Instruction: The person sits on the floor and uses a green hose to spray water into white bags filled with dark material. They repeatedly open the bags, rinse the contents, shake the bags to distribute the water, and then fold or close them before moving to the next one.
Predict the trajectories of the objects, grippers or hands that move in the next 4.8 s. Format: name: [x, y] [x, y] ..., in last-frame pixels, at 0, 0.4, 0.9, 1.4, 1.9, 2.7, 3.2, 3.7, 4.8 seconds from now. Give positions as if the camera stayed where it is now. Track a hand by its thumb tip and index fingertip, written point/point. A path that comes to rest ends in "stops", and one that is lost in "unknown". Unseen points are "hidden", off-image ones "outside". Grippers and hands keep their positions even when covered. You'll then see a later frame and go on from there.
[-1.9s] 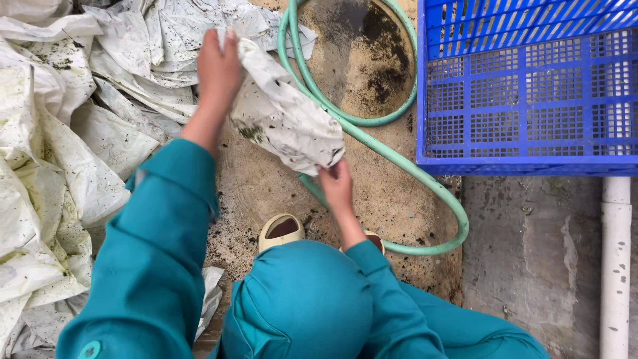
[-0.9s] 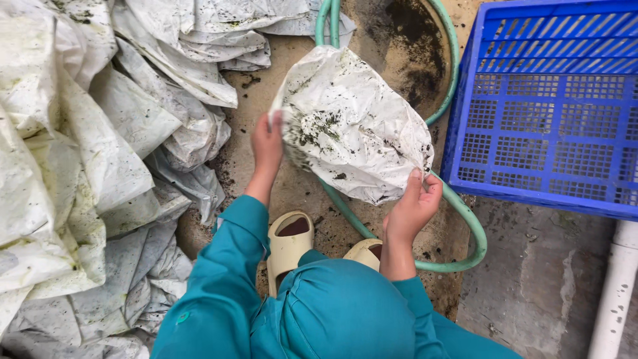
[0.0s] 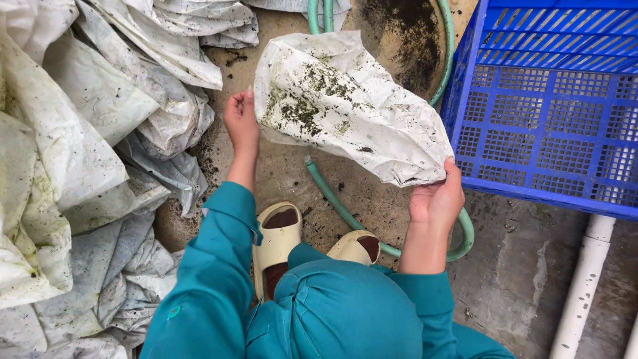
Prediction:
white bag with green algae patches: [344, 108] [348, 83] [335, 79] [273, 67] [267, 75] [262, 84] [264, 82] [279, 91] [295, 105]
green hose: [466, 224] [466, 224] [466, 224] [415, 171] [417, 168] [416, 167] stops
left hand: [251, 94]/[253, 96] [343, 145]/[330, 84] [296, 43]/[301, 48] [299, 153]/[304, 120] [307, 144]/[294, 131] [303, 145]/[294, 148] [291, 137]/[282, 133] [313, 165]/[320, 148] [315, 186]/[306, 175]
right hand: [448, 159]/[445, 155] [412, 120]/[413, 114] [353, 104]/[362, 106] [309, 184]/[316, 174] [315, 182]/[323, 173] [319, 171]/[322, 149] [315, 180]/[318, 157] [317, 173]/[319, 157] [307, 159]/[311, 173]

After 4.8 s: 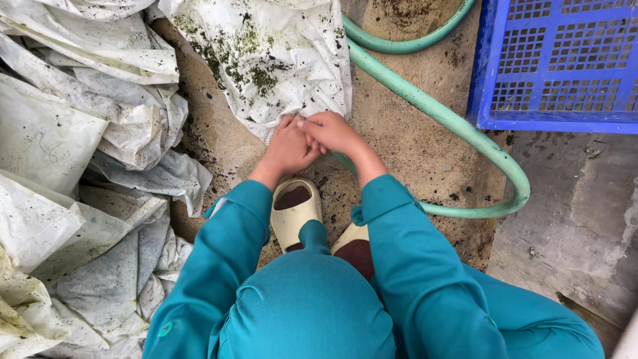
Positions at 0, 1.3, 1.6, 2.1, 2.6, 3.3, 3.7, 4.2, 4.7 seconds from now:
white bag with green algae patches: [274, 60] [297, 55] [293, 52] [218, 67] [252, 78] [278, 77] [305, 73] [301, 78] [300, 83]
green hose: [434, 110] [452, 118] [453, 122] [442, 117] [435, 111] [435, 111] [438, 111] [438, 106] [434, 104]
left hand: [321, 151]/[311, 139] [315, 102]/[321, 94] [247, 16]/outside [131, 110]/[124, 94] [234, 148]/[218, 136] [231, 123]/[192, 118] [292, 139]/[273, 112] [279, 116]/[268, 116] [263, 95]/[260, 96]
right hand: [301, 126]/[309, 142] [330, 139]/[340, 134] [330, 143]/[338, 139] [326, 148]/[335, 139] [342, 110]/[355, 105] [375, 127]/[372, 129] [314, 158]/[322, 145] [311, 153]/[319, 142] [317, 155]/[321, 144]

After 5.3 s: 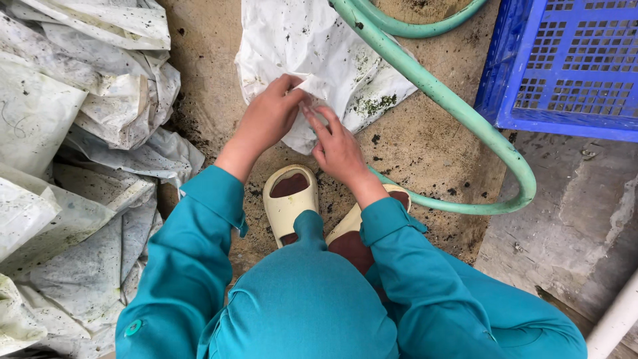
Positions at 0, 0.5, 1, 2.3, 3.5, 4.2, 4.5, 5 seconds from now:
white bag with green algae patches: [314, 55] [310, 62] [301, 63] [297, 48] [311, 63] [303, 95] [307, 97] [311, 85]
green hose: [444, 98] [446, 101] [445, 97] [443, 98] [461, 114] [520, 175] [514, 159] [485, 137]
left hand: [297, 101]/[305, 100] [272, 87]/[276, 86] [299, 132]/[274, 104] [288, 91]/[275, 94] [290, 101]/[293, 97] [303, 99]/[292, 107] [298, 98]/[290, 101] [294, 133]/[301, 114]
right hand: [320, 142]/[306, 112] [322, 140]/[313, 98] [315, 143]/[311, 132] [307, 145]/[298, 125] [300, 138]/[300, 112] [315, 110]/[319, 121] [324, 117]/[330, 128] [309, 142]/[314, 126]

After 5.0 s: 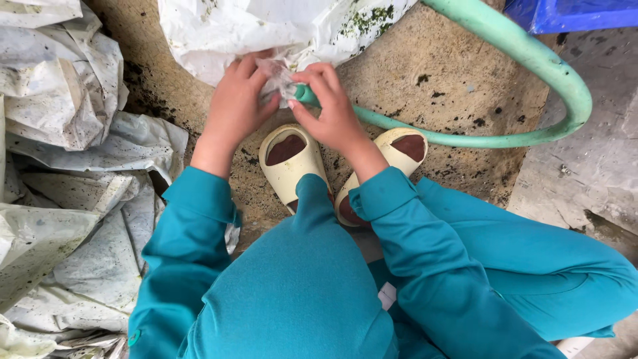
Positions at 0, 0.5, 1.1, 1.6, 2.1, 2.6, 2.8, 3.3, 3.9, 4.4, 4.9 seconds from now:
white bag with green algae patches: [279, 28] [279, 21] [274, 15] [272, 15] [270, 30] [269, 29] [272, 30] [271, 29] [272, 29] [253, 20] [166, 37]
green hose: [523, 52] [502, 39] [494, 32] [492, 28] [489, 26] [475, 16] [476, 15] [472, 14] [476, 11] [478, 24] [478, 20]
left hand: [277, 93]/[278, 67] [280, 70]/[273, 61] [268, 62]/[259, 43] [260, 53]/[253, 42] [240, 106]/[241, 89] [205, 114]/[202, 113] [264, 101]/[252, 107] [229, 95]/[226, 97] [255, 89]/[252, 90] [214, 69]/[207, 60] [92, 41]/[101, 48]
right hand: [292, 102]/[294, 81] [287, 95]/[290, 58] [297, 77]/[295, 60] [295, 96]/[293, 86] [293, 102]/[268, 83] [289, 114]/[281, 93] [283, 119]/[273, 103] [281, 112]/[265, 85] [279, 114]/[275, 103] [301, 91]/[308, 81] [312, 76]/[313, 58]

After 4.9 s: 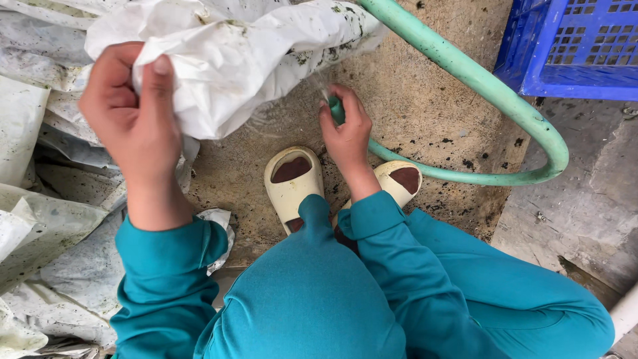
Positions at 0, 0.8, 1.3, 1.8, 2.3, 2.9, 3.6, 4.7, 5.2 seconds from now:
white bag with green algae patches: [229, 60] [240, 40] [268, 52] [260, 60] [281, 48] [291, 37] [302, 22] [135, 48] hidden
green hose: [474, 78] [472, 84] [473, 80] [467, 73] [464, 69] [460, 66] [450, 57] [462, 64] [453, 53]
left hand: [159, 54]/[160, 60] [222, 75]/[171, 65] [260, 98]/[221, 87] [255, 114]/[185, 105] [281, 112]/[222, 93] [288, 80]/[256, 45] [304, 74]/[298, 34] [0, 24]/outside unknown
right hand: [327, 106]/[330, 91] [297, 105]/[297, 116] [297, 89]/[305, 92] [302, 124]/[304, 106] [303, 121]/[291, 99] [287, 84]/[300, 107] [313, 117]/[314, 97] [325, 98]/[329, 81] [320, 106]/[325, 88]

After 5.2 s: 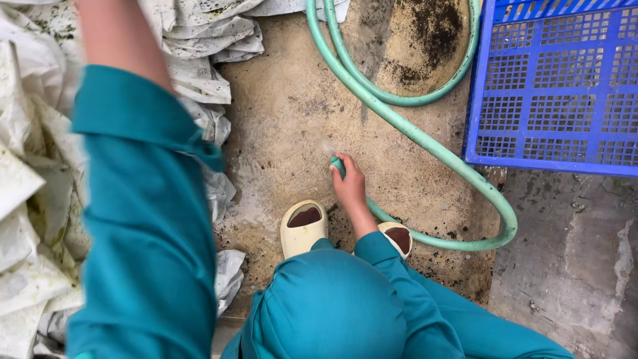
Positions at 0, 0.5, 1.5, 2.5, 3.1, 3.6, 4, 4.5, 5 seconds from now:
greyish white speckled bag: [269, 6] [269, 6] [256, 91] [268, 89] [264, 92] [279, 101] [286, 92] [291, 100] [289, 92]
right hand: [333, 169]/[337, 156] [333, 168]/[336, 157] [339, 171]/[345, 163] [333, 177]/[337, 166] [346, 183]/[348, 167] [322, 159]/[339, 141] [347, 129]/[345, 130] [346, 120]/[345, 114] [347, 155]/[358, 155]

